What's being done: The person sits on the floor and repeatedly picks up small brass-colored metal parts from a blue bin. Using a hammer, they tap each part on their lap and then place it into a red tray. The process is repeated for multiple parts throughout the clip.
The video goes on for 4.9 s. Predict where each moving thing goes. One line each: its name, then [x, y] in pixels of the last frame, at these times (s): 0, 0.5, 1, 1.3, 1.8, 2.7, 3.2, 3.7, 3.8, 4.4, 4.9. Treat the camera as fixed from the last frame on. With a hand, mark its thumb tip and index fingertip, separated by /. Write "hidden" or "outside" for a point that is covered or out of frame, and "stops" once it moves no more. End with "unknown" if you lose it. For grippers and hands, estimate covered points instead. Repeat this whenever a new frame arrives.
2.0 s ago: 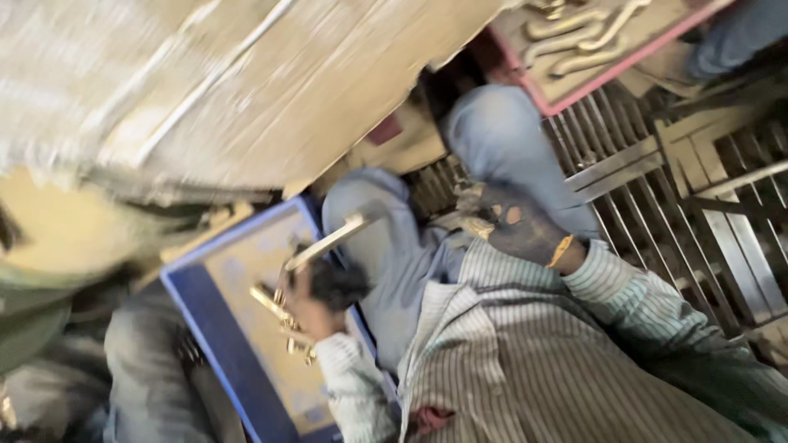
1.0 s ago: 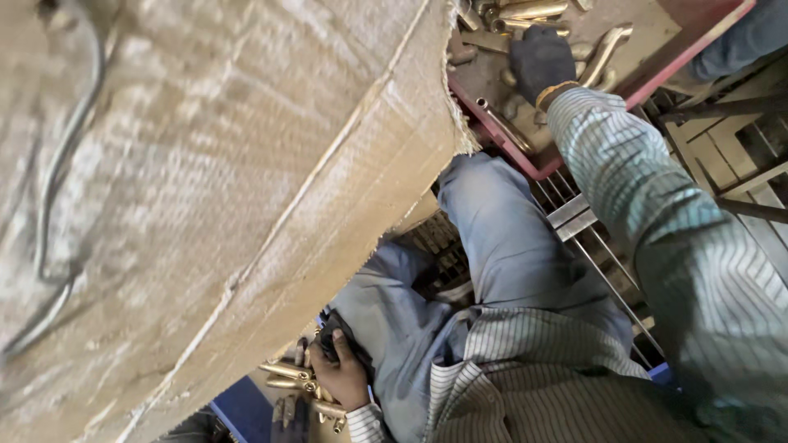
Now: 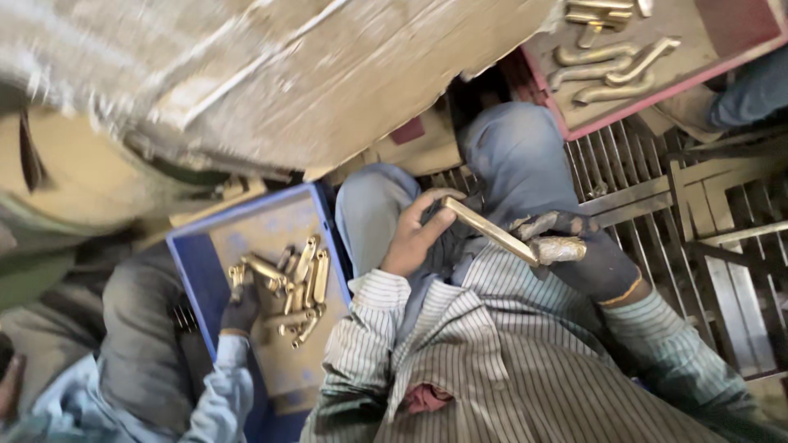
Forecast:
brass faucet spout: [492, 231] [470, 196] [447, 155] [453, 153] [460, 175] [476, 229] [467, 214] [446, 158] [448, 158] [447, 158] [451, 176]
dark rag: [446, 228] [435, 214] [436, 184] [440, 188] [440, 188] [431, 229] [440, 227] [434, 186] stops
left hand: [452, 213]/[458, 197] [427, 180]/[435, 170] [417, 154]/[425, 149] [416, 155]/[422, 147] [415, 151]/[419, 145] [433, 224]/[433, 202] [430, 197]/[440, 184] [420, 150]/[428, 146] stops
right hand: [539, 245]/[523, 229] [490, 230]/[497, 196] [444, 170]/[460, 147] [434, 164]/[444, 147] [427, 159]/[433, 143] [528, 226]/[506, 242] [478, 257]/[487, 229] [431, 174]/[440, 167] [429, 171]/[439, 162] [417, 161]/[426, 150] [417, 159]/[428, 151]

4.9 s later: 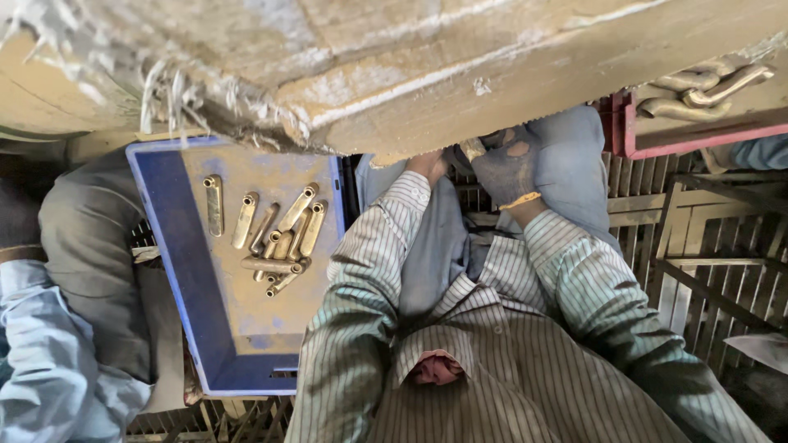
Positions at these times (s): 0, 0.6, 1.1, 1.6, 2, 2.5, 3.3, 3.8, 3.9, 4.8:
brass faucet spout: [497, 164] [509, 209] [506, 241] [273, 180] [251, 207] [260, 212] stops
brass faucet spout: hidden hidden hidden hidden hidden hidden [601, 175] [504, 220] [496, 203] [469, 141]
dark rag: [456, 160] [458, 221] [445, 267] [288, 229] [285, 236] [346, 197] [412, 186] [482, 232] [469, 213] [441, 166]
left hand: [451, 118]/[455, 106] [456, 190]/[461, 170] [460, 245]/[457, 222] [261, 209]/[265, 201] [278, 228]/[274, 218] [362, 203]/[334, 182] [432, 195]/[417, 167] [503, 240]/[502, 205] [491, 212]/[494, 181] [439, 120]/[446, 118]
right hand: [462, 133]/[476, 126] [527, 249]/[545, 222] [534, 266]/[543, 219] [522, 233]/[527, 214] [560, 197]/[564, 173] [696, 45]/[719, 14] [613, 220]/[601, 198] [488, 257]/[489, 230] [485, 235]/[486, 209] [465, 159]/[464, 171]

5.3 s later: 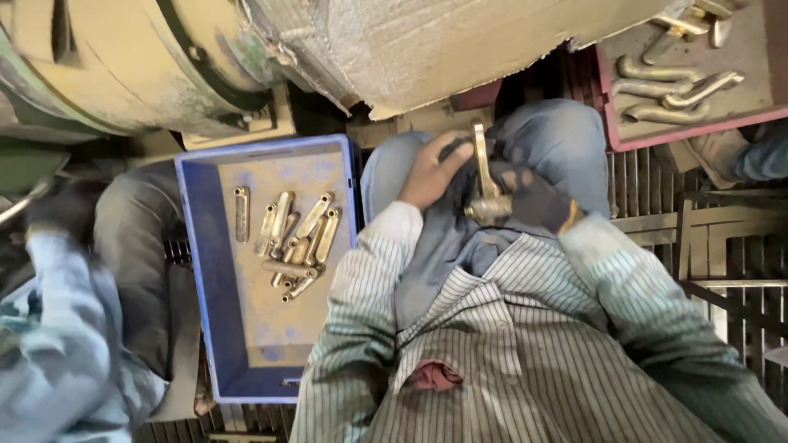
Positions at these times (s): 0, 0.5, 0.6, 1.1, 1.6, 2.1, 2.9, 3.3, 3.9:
brass faucet spout: [484, 166] [492, 201] [491, 193] [475, 155] [473, 147] [471, 139] [507, 235] [501, 191] [477, 167]
dark rag: [461, 178] [461, 203] [459, 196] [459, 184] [458, 172] [456, 158] [471, 240] [483, 188] [458, 191]
left hand: [469, 146]/[472, 136] [464, 159]/[478, 154] [462, 151]/[475, 148] [456, 141]/[458, 133] [452, 125]/[459, 117] [456, 124]/[466, 118] [499, 223]/[499, 186] [501, 193]/[488, 164] [460, 154]/[456, 148]
right hand: [477, 211]/[474, 196] [497, 261]/[499, 195] [493, 242]/[496, 185] [464, 168]/[463, 151] [464, 168]/[470, 150] [470, 160]/[465, 139] [539, 244]/[506, 240] [492, 211]/[485, 180] [474, 187]/[475, 192]

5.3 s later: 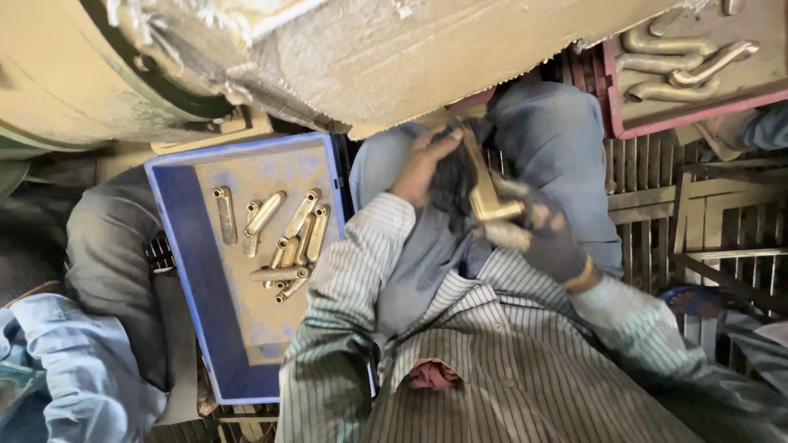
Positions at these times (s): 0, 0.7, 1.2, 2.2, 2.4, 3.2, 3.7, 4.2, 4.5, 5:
brass faucet spout: [480, 175] [468, 157] [465, 143] [528, 178] [511, 212] [476, 121] [477, 124] [477, 126] [475, 128] hidden
dark rag: [452, 182] hidden hidden [446, 231] [444, 209] [449, 163] [450, 181] [449, 173] stops
left hand: [454, 136]/[464, 129] [436, 99]/[444, 90] [444, 103]/[453, 98] [446, 216]/[445, 202] [449, 209]/[442, 166] [462, 140]/[453, 113] [461, 145]/[454, 129] [465, 143]/[459, 125] [463, 143]/[450, 121] [459, 142]/[451, 121]
right hand: [493, 228]/[490, 186] [472, 157]/[467, 142] [482, 139]/[476, 129] [546, 206]/[522, 200] [547, 237]/[511, 242] [513, 132]/[512, 106] [514, 117]/[518, 109] [503, 125]/[514, 112] [494, 120]/[498, 101] [506, 111]/[510, 99]

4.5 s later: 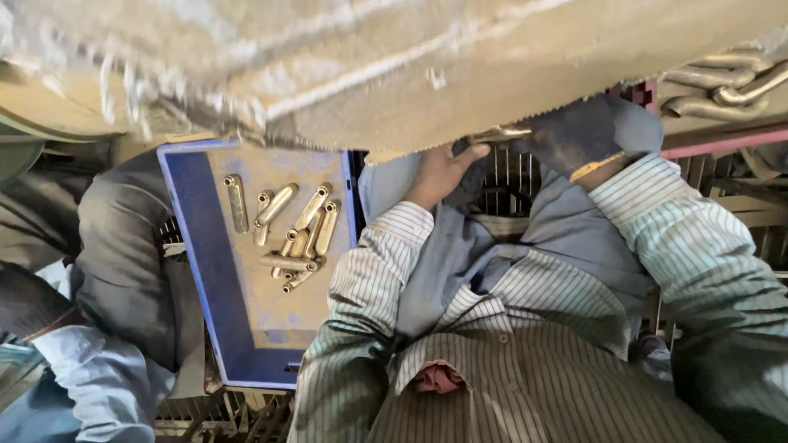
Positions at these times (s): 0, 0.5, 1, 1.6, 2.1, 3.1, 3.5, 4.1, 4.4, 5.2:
brass faucet spout: [497, 134] hidden hidden [500, 134] [450, 217] hidden hidden hidden hidden hidden
brass faucet spout: hidden hidden hidden hidden hidden hidden outside outside outside [522, 212]
dark rag: [468, 181] [462, 179] [464, 187] [461, 171] [416, 256] [368, 189] [359, 185] [356, 190] [363, 185] [475, 235]
left hand: [483, 149]/[471, 124] [478, 147]/[472, 123] [482, 155]/[473, 131] [490, 165]/[477, 132] [416, 237]/[406, 213] [385, 192]/[364, 176] [378, 181]/[348, 162] [373, 176]/[349, 161] [385, 185]/[358, 169] [476, 206]/[476, 192]
right hand: [518, 128]/[524, 108] [531, 118]/[537, 103] [519, 125]/[519, 104] [535, 145]/[533, 121] [524, 223]/[556, 177] [685, 59]/[707, 39] outside outside [781, 23]/outside [531, 239]/[519, 207]

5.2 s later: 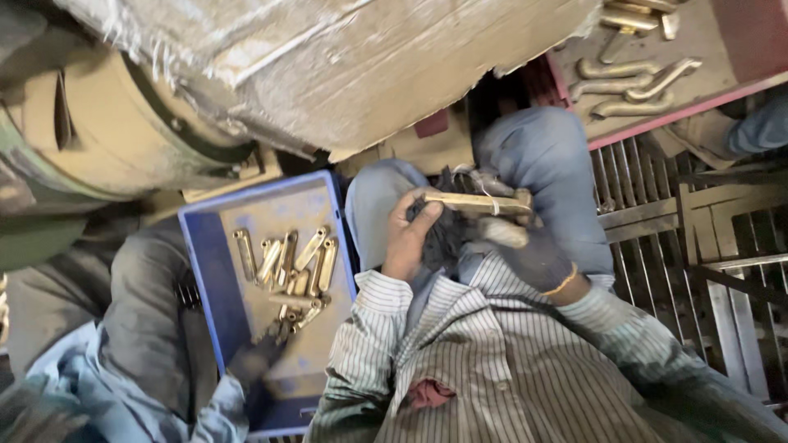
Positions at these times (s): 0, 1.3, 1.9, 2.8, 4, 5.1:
brass faucet spout: [478, 203] [478, 180] [468, 159] hidden [480, 223] [465, 161]
dark rag: [445, 231] [444, 199] [455, 188] [460, 188] [444, 238] [449, 190]
left hand: [439, 205]/[439, 195] [441, 162]/[451, 156] [434, 152]/[441, 149] [439, 149]/[439, 143] [444, 215]/[445, 197] [438, 150]/[439, 143]
right hand: [487, 220]/[475, 200] [484, 211]/[500, 177] [456, 167]/[470, 145] [450, 159]/[460, 145] [502, 251]/[508, 216] [456, 179]/[470, 165]

